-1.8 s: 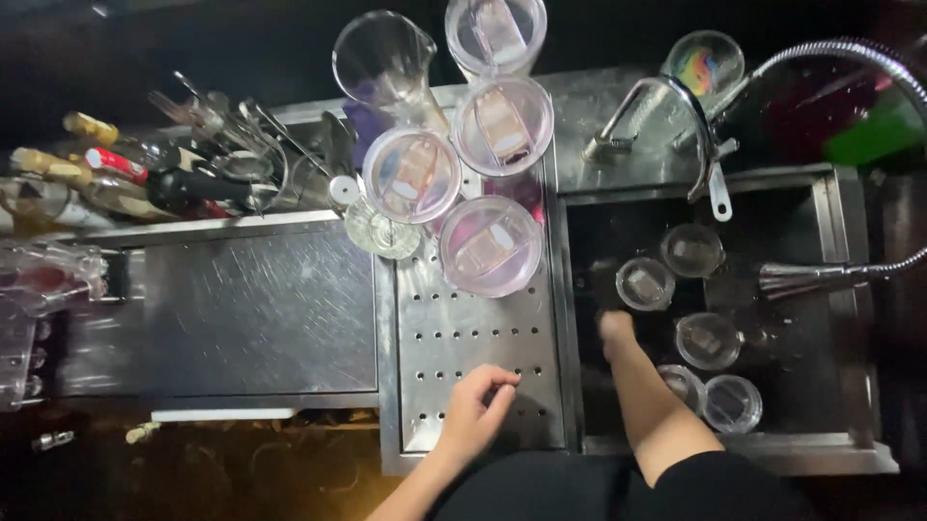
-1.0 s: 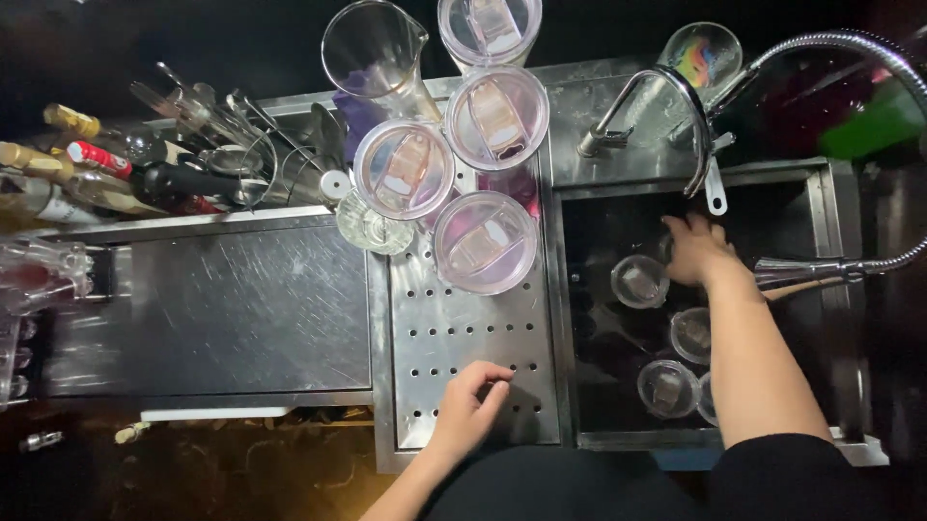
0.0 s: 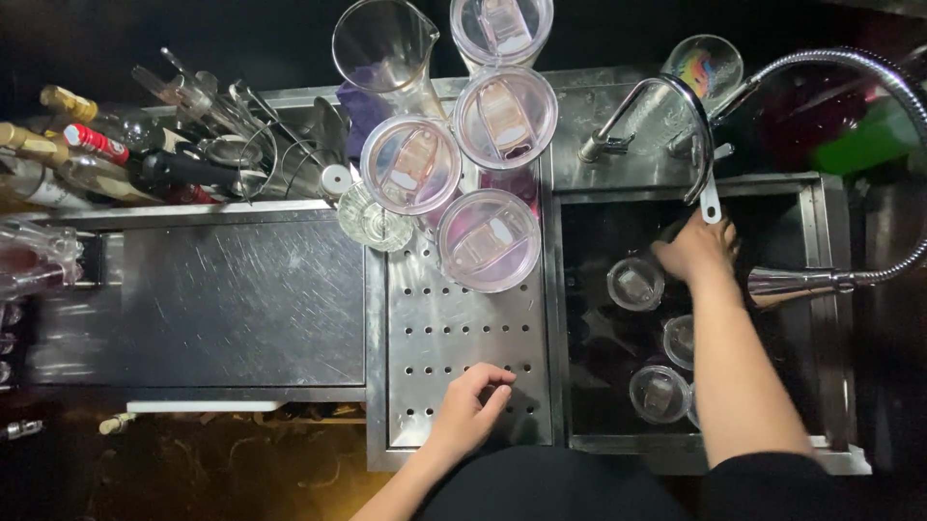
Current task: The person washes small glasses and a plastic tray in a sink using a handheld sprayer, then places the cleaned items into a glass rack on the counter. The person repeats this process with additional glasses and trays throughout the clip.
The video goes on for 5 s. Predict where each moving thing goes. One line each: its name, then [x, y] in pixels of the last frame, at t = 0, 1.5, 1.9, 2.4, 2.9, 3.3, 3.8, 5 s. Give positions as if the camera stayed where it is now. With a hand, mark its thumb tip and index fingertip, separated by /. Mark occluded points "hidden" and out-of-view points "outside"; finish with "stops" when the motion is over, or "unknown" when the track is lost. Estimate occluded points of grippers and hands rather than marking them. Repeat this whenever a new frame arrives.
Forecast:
clear rack filled with shot glasses: hidden [599, 325] [603, 328] [597, 334] [610, 339] [623, 341] [631, 344] [696, 401]
left hand: [505, 389]/[513, 382] [517, 388]/[527, 381] [504, 390]/[526, 379] [513, 384]/[529, 377] [515, 385]/[530, 377] [519, 384]/[531, 378] [526, 387]/[539, 380] [544, 433]/[558, 425]
right hand: [651, 247]/[704, 209] [582, 343]/[575, 318] [591, 332]/[585, 318] [602, 339]/[594, 324] [622, 343]/[613, 328] [647, 353]/[643, 344] [655, 361]/[643, 357] [749, 450]/[727, 414]

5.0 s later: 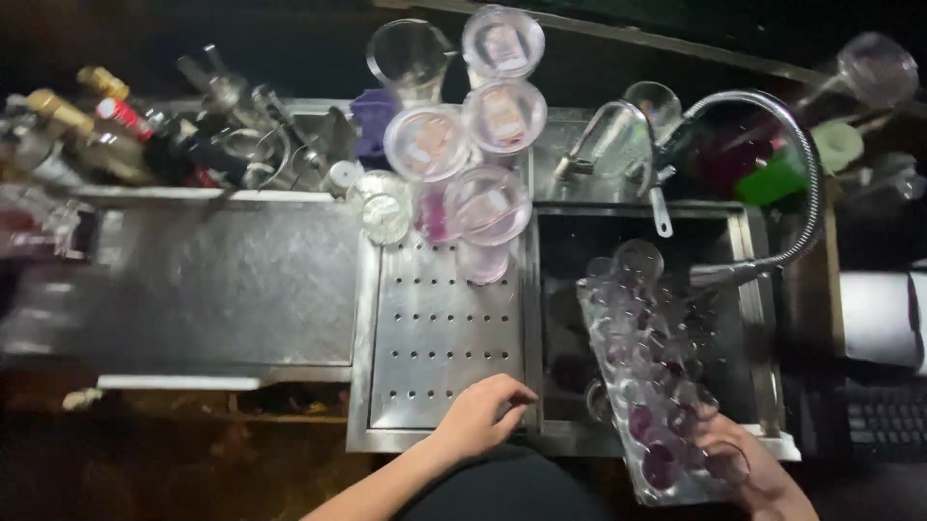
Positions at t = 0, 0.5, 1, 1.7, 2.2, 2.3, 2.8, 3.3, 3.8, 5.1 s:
clear rack filled with shot glasses: [652, 384] [469, 357] [267, 328] [137, 226] [166, 226] [158, 226] stops
small clear shot glass: hidden hidden hidden hidden hidden hidden hidden hidden [707, 361] [55, 319]
left hand: [519, 407]/[532, 400] [443, 423]/[456, 411] [273, 361]/[294, 350] [236, 252]/[238, 254] [231, 256]/[233, 258] [225, 262]/[232, 264] [361, 343]/[366, 326] [474, 351]/[485, 340] [515, 344]/[526, 342] [85, 305]/[44, 302]

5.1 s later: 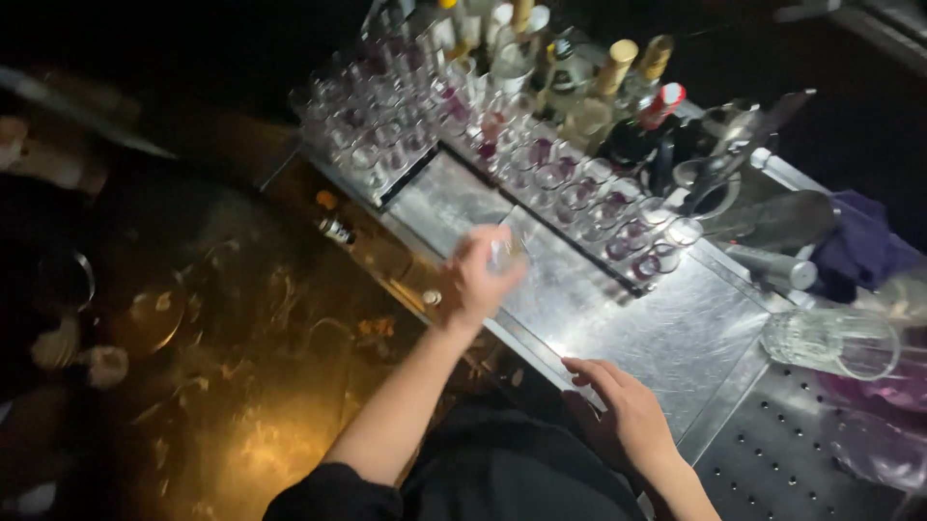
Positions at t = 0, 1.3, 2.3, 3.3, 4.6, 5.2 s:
small clear shot glass: [501, 253] [538, 145] hidden hidden hidden hidden
empty twelve-hole plastic tray: hidden hidden hidden [731, 502] outside outside
left hand: [527, 256]/[507, 236] [539, 167]/[533, 136] outside outside outside outside
right hand: [569, 399]/[566, 367] [622, 426]/[624, 398] outside [704, 480]/[709, 489] outside outside

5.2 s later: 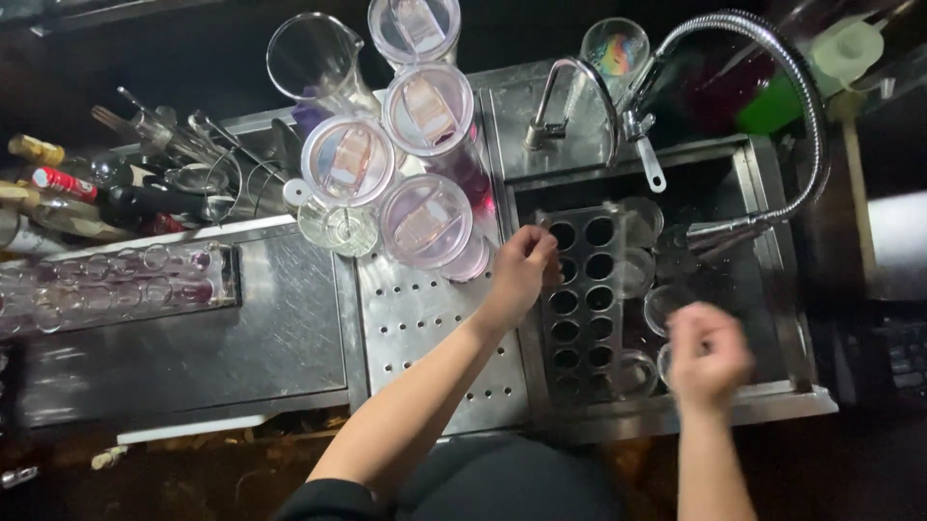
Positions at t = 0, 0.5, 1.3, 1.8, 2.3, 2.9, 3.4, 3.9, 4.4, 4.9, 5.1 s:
empty twelve-hole plastic tray: [584, 301] [581, 253] [572, 280] [572, 272] [573, 268] [580, 233] [567, 248] [576, 318] [576, 390] [571, 390] [577, 378]
chrome sprayer with flexible hose: [721, 236] [633, 255] [589, 244] [595, 249] [598, 223] [593, 262] [636, 254] stops
flat metal faucet lever: [650, 165] [650, 165] [650, 165] [650, 165] [650, 165] [650, 165] [650, 165] [648, 141] [651, 164] stops
left hand: [553, 235]/[557, 243] [555, 229]/[554, 236] [549, 246]/[551, 254] [555, 232]/[557, 239] [563, 237]/[564, 245] [548, 232]/[550, 233] [519, 264]/[535, 259] [527, 341]/[542, 329] [528, 376]/[532, 386] [493, 392]/[505, 400] [506, 372]/[517, 391]
right hand: [678, 311]/[679, 311] [643, 256]/[643, 235] [615, 265]/[593, 226] [602, 256]/[608, 249] [604, 234]/[617, 231] [618, 265]/[616, 253] [676, 182]/[679, 159] [645, 129]/[651, 129] [702, 233]/[728, 199] [609, 424]/[653, 394] [578, 422]/[615, 398]

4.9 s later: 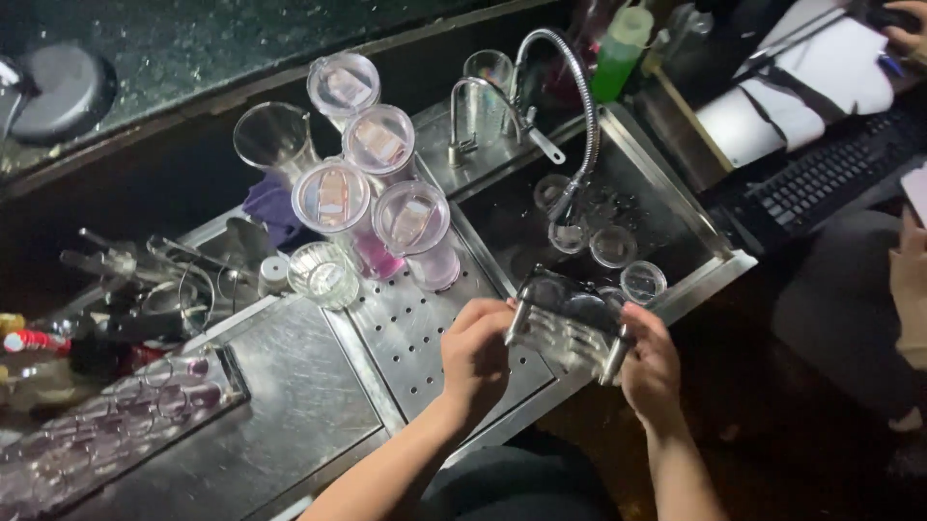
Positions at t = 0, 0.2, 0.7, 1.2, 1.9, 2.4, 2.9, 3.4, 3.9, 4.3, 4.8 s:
empty twelve-hole plastic tray: [572, 321] [573, 307] [593, 349] [619, 335] [613, 384] [631, 397] [528, 319] [491, 346] [377, 387] [257, 325] [247, 301]
left hand: [517, 323]/[528, 327] [519, 308]/[534, 313] [540, 352]/[553, 358] [575, 356]/[578, 360] [581, 377]/[591, 377] [592, 406]/[602, 405] [461, 344]/[470, 344] [407, 383]/[411, 379] [280, 414]/[288, 407] [200, 279]/[189, 273] [211, 248]/[206, 256]
right hand: [613, 351]/[633, 310] [589, 355]/[607, 326] [587, 357]/[594, 339] [602, 341]/[601, 332] [620, 341]/[612, 329] [651, 345]/[639, 328] [618, 327]/[630, 308] [594, 341]/[592, 336] [481, 385]/[481, 380] [347, 374]/[346, 381] [311, 361]/[315, 369]

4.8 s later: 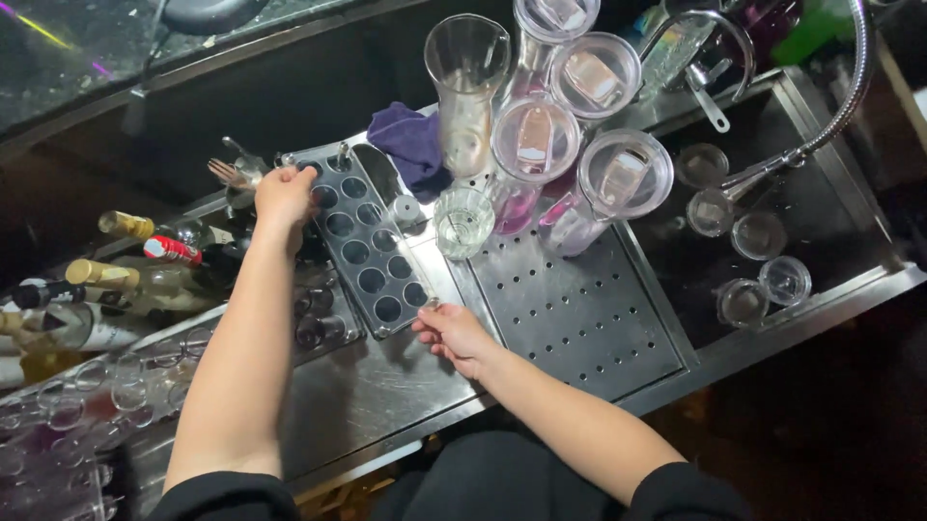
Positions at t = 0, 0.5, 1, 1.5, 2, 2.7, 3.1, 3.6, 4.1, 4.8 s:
clear lidded tumbler: [710, 213] [710, 213] [710, 213] [710, 213] [710, 213] [710, 213] [710, 213] [710, 213] [671, 241] [655, 233]
left hand: [323, 176]/[316, 184] [388, 271]/[373, 246] [574, 376]/[582, 367] [645, 327]/[650, 316] [638, 321]/[636, 301] [627, 330]/[619, 310] [623, 331]/[621, 316] [654, 316]/[655, 307] [679, 257]/[667, 245] [674, 264]/[653, 209]
right hand: [418, 309]/[419, 318] [468, 337]/[468, 329] [639, 346]/[635, 343] [714, 269]/[709, 259] [668, 204]/[670, 187] [668, 246]/[707, 197] [672, 249]/[703, 212] [671, 256]/[707, 253] [721, 264]/[702, 226] [712, 259]/[724, 224]

